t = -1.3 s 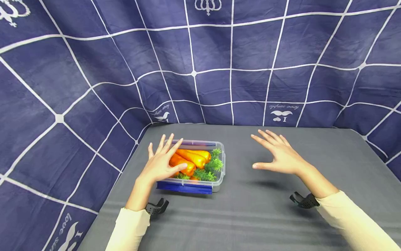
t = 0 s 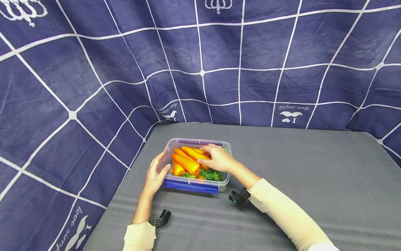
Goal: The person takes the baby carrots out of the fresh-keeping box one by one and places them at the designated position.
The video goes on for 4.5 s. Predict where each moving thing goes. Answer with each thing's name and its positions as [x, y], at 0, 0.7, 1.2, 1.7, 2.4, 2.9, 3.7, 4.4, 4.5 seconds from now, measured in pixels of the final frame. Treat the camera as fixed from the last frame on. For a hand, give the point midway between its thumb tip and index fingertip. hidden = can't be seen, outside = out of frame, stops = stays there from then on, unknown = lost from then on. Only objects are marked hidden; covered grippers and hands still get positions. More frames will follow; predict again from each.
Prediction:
orange carrot with green leaves: [196, 155] [193, 153] [193, 150] [204, 141] [226, 130] [242, 129] [240, 144] [235, 148] [235, 148]
right hand: [196, 157] [193, 160] [193, 156] [202, 138] [226, 124] [243, 124] [241, 140] [235, 145] [234, 145]

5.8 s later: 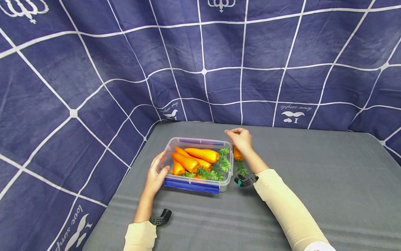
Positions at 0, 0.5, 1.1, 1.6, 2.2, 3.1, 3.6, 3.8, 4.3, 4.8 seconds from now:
orange carrot with green leaves: [206, 155] [206, 155] [206, 155] [201, 154] [201, 149] [220, 133] [238, 135] [244, 137] [248, 143] [246, 146]
right hand: [226, 132] [214, 134] [202, 151] [203, 156] [201, 153] [220, 135] [239, 137] [244, 140] [249, 146] [247, 148]

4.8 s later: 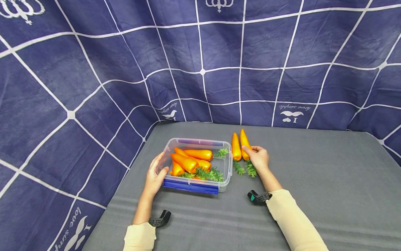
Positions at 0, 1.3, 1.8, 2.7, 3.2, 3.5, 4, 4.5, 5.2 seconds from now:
orange carrot with green leaves: [186, 163] [186, 163] [186, 163] [186, 163] [184, 160] [188, 151] [199, 139] [222, 132] [247, 134]
right hand: [246, 148] [242, 140] [225, 138] [185, 155] [182, 163] [185, 156] [197, 143] [221, 136] [247, 137]

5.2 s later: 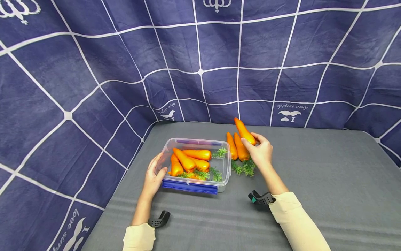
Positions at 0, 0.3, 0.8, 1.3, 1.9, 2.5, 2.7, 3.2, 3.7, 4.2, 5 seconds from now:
orange carrot with green leaves: [246, 133] [251, 136] [253, 142] [252, 144] [252, 146] stops
right hand: [246, 136] [252, 140] [255, 145] [253, 147] [254, 148] [247, 140] [241, 139] [225, 138] [199, 140] [182, 153] [181, 166]

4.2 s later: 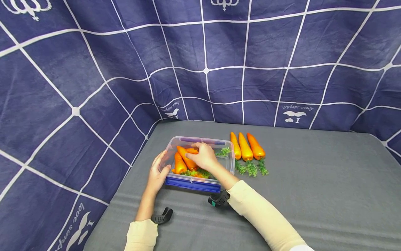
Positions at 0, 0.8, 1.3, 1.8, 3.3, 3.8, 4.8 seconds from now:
orange carrot with green leaves: [187, 158] [186, 156] [186, 154] [188, 148] [227, 131] [248, 132] [272, 144]
right hand: [186, 151] [185, 164] [184, 159] [187, 153] [226, 135] [248, 137] [274, 147]

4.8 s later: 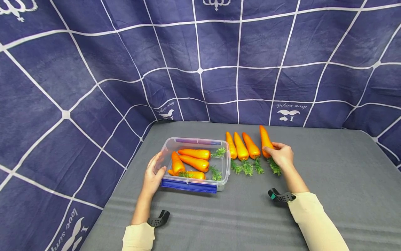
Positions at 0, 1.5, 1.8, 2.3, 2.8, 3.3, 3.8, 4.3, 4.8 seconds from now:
right hand: [268, 146] [266, 143] [256, 140] [231, 138] [204, 144] [182, 156] [172, 163] [170, 167] [173, 162]

